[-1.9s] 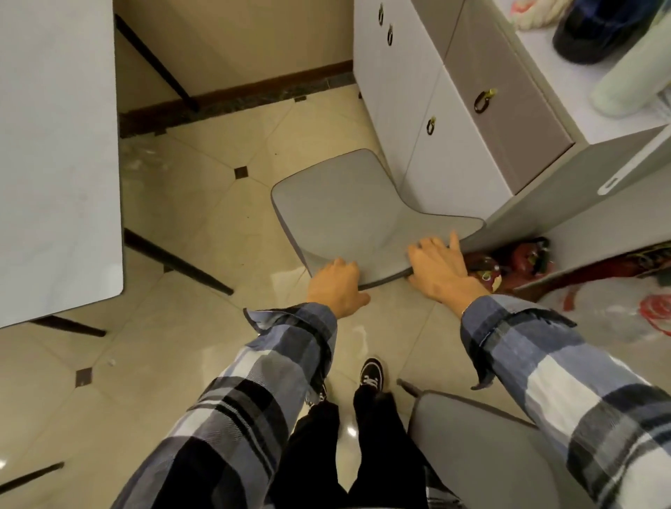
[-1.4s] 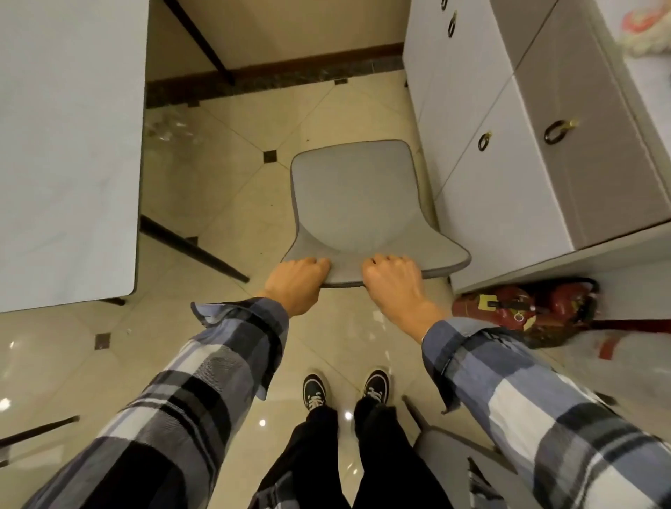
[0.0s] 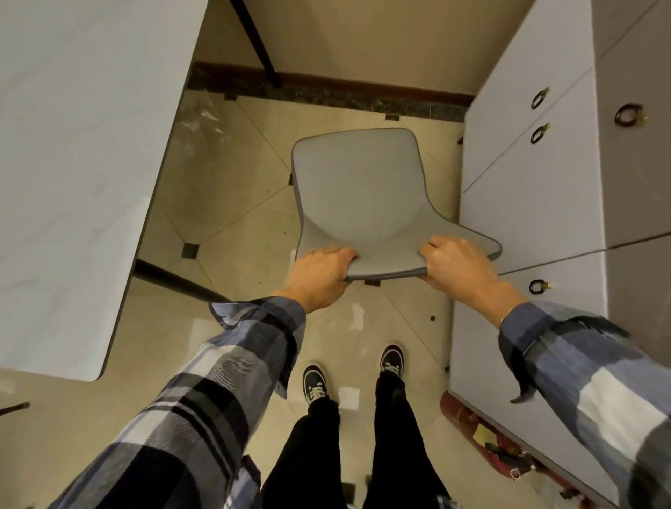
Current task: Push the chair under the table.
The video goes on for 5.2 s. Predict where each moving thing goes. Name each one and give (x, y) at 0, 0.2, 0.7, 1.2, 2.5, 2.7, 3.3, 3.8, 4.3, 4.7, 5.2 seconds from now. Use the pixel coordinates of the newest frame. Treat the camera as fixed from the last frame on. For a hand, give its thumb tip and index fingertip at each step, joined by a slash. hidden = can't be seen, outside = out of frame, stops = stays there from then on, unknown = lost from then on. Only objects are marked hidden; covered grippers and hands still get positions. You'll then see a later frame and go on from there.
gray armless chair: (367, 212) (379, 189) (385, 147) (381, 106) (395, 44) (398, 44) (402, 45) (396, 30) (374, 13) (346, 13) (319, 14)
left hand: (353, 273)/(356, 257) (364, 251)/(362, 237) (382, 207)/(378, 197) (382, 157)/(384, 160) (419, 86)/(416, 87) (422, 100)/(421, 99) (448, 87)/(450, 80) (440, 73)/(439, 70) (389, 56)/(389, 53) (347, 56)/(344, 58) (356, 88)/(349, 69)
right hand: (421, 270)/(433, 261) (424, 243)/(436, 235) (450, 194)/(455, 189) (455, 144)/(460, 131) (485, 53)/(482, 48) (480, 60)/(477, 60) (504, 30)/(490, 29) (489, 27)/(479, 24) (447, 20)/(447, 16) (408, 29)/(407, 18) outside

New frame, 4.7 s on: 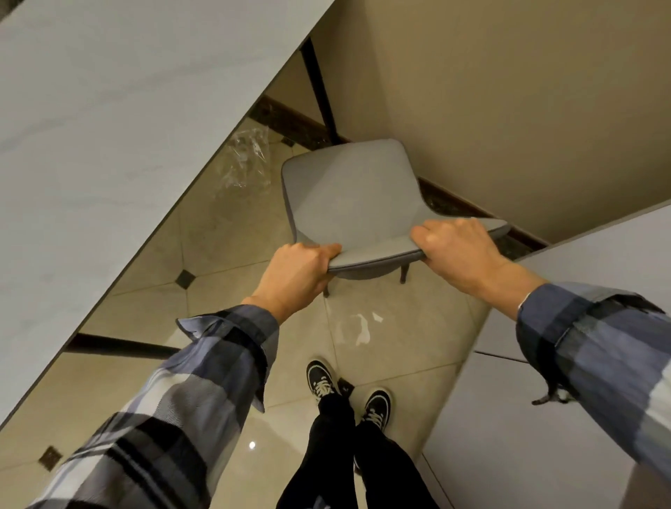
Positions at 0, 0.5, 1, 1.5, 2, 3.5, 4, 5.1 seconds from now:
gray armless chair: (359, 215) (355, 209) (366, 196) (369, 204) (377, 221) (339, 166) (322, 151) (322, 147)
left hand: (339, 264)/(339, 259) (342, 292)/(343, 268) (365, 244)/(364, 242) (397, 237)/(389, 228) (430, 269)/(404, 251) (425, 136)/(403, 138) (393, 106)/(377, 122) (374, 130)/(350, 133)
right hand: (430, 250)/(430, 245) (432, 210)/(425, 216) (477, 186)/(463, 185) (475, 207)/(470, 204) (474, 249)/(466, 224) (465, 88)/(444, 84) (438, 65)/(425, 64) (419, 112)/(404, 65)

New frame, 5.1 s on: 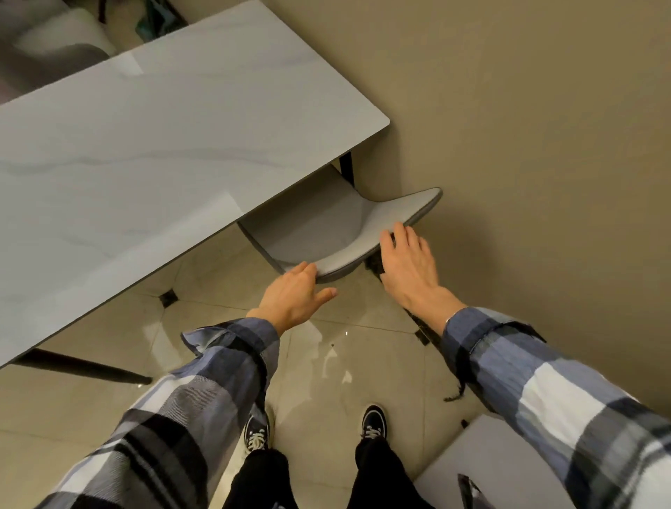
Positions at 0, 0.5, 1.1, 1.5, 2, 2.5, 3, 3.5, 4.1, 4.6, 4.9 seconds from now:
left hand: (337, 289)/(320, 277) (268, 382)/(273, 341) outside outside outside unknown
right hand: (391, 282)/(389, 237) (297, 392)/(328, 370) outside outside outside unknown

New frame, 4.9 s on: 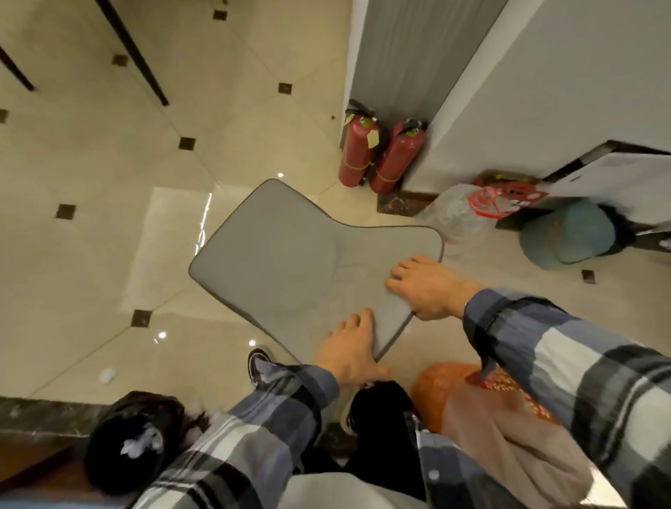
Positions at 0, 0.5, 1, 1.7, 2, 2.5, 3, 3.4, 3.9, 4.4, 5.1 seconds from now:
gray armless chair: (320, 275) (313, 258) (279, 220) (231, 180) (228, 179) (208, 143) (196, 119) (196, 102) (184, 77) (173, 34) outside
left hand: (392, 374)/(368, 314) (384, 319)/(376, 286) (330, 261)/(326, 241) (211, 216)/(206, 196) (182, 211)/(180, 200) (139, 161)/(130, 160) (83, 113)/(74, 105) (107, 107)/(97, 101) (73, 52)/(68, 43) outside outside
right hand: (409, 308)/(396, 290) (412, 271)/(405, 265) (377, 235)/(372, 233) (277, 203)/(283, 196) (274, 200)/(265, 196) (226, 154)/(218, 152) (164, 119)/(153, 113) (189, 106)/(175, 97) (152, 65)/(139, 54) (136, 11)/outside outside

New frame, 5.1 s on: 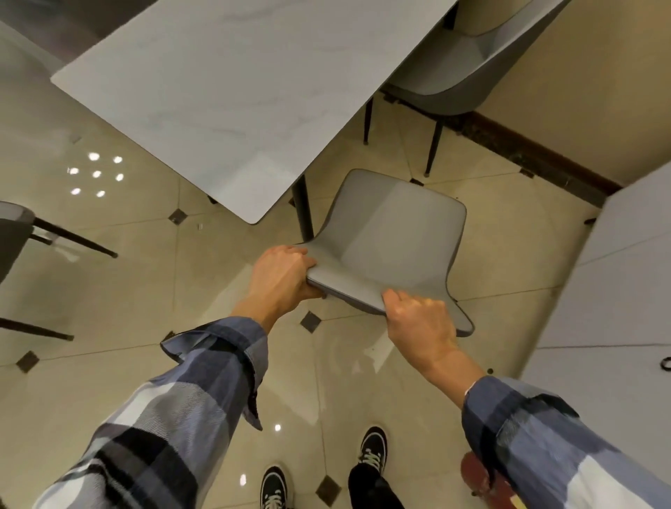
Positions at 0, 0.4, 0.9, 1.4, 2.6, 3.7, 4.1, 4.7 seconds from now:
gray armless chair: (386, 252) (410, 214) (447, 160) (482, 123) (442, 103) (432, 79) (428, 84) (407, 107)
left hand: (325, 292)/(316, 268) (368, 265)/(354, 248) (407, 216)/(387, 213) (465, 188)/(426, 207) (469, 148)/(441, 167) (462, 101)/(430, 127) (459, 108)/(434, 130) (312, 147)/(287, 166)
right hand: (405, 309)/(399, 315) (448, 278)/(445, 272) (484, 226)/(480, 219) (524, 177)/(518, 173) (505, 123)/(506, 115) (478, 78)/(469, 73) (480, 77)/(471, 71) (327, 131)/(321, 116)

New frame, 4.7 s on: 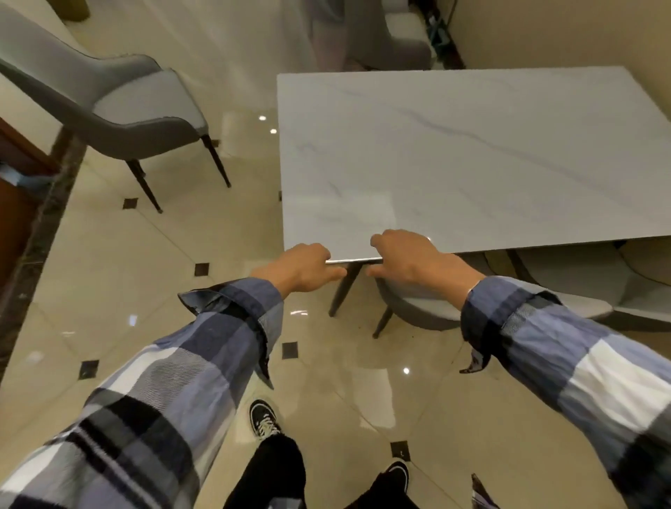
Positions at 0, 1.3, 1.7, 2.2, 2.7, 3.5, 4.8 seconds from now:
gray chair with armrests: (386, 42) (386, 42) (386, 42) (386, 42) (386, 42) (386, 42) (389, 72)
left hand: (344, 269)/(326, 261) (104, 66)/(110, 72) (164, 40)/(169, 46) (242, 6)/(245, 11) outside outside outside
right hand: (367, 266)/(377, 251) (150, 80)/(165, 83) (194, 53)/(201, 52) (265, 20)/(278, 21) outside outside outside

